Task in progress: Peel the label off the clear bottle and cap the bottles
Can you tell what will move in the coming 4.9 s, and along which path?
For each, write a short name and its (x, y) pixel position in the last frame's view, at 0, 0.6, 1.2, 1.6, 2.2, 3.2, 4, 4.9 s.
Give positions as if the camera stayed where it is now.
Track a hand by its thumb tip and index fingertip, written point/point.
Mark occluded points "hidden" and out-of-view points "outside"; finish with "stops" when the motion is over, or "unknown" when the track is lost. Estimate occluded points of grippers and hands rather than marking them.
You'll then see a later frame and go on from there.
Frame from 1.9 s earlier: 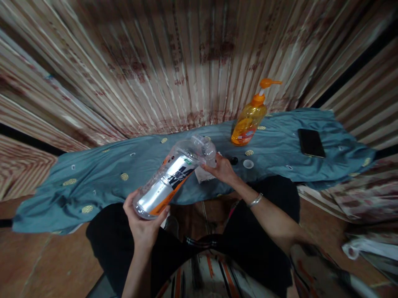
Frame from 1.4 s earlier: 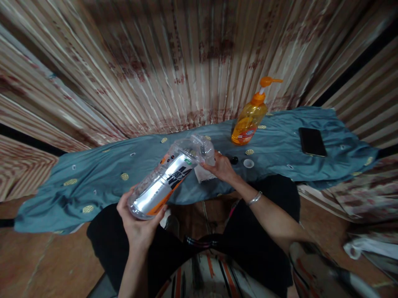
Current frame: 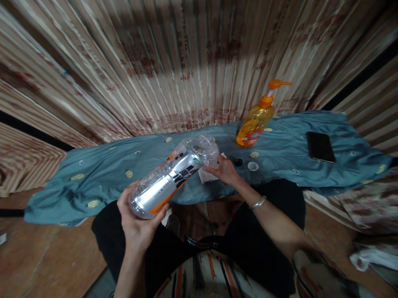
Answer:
left hand: (169, 203)/(135, 187) (171, 205)/(129, 186) (165, 204)/(127, 185) (163, 202)/(125, 186) (160, 205)/(123, 186) (161, 204)/(121, 184) stops

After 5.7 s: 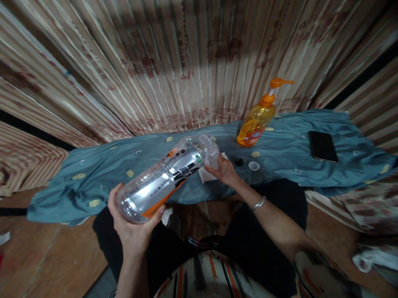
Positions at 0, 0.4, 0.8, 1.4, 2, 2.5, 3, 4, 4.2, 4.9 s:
left hand: (162, 203)/(120, 183) (163, 202)/(121, 183) (162, 203)/(120, 183) (163, 203)/(120, 183) (162, 203)/(120, 184) (162, 203)/(120, 183) (163, 202)/(121, 183) (162, 203)/(121, 183) (163, 203)/(122, 184) (166, 201)/(128, 183)

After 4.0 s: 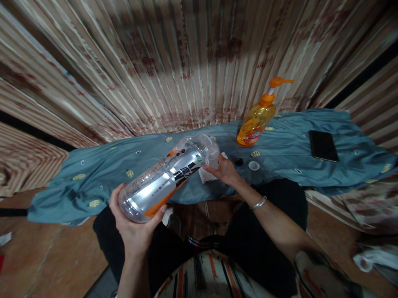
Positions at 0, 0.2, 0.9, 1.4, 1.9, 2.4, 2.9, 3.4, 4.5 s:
left hand: (163, 203)/(122, 183) (163, 203)/(122, 184) (166, 201)/(128, 183) (164, 201)/(129, 185) (164, 201)/(125, 182) (167, 200)/(128, 182) (167, 202)/(127, 186) stops

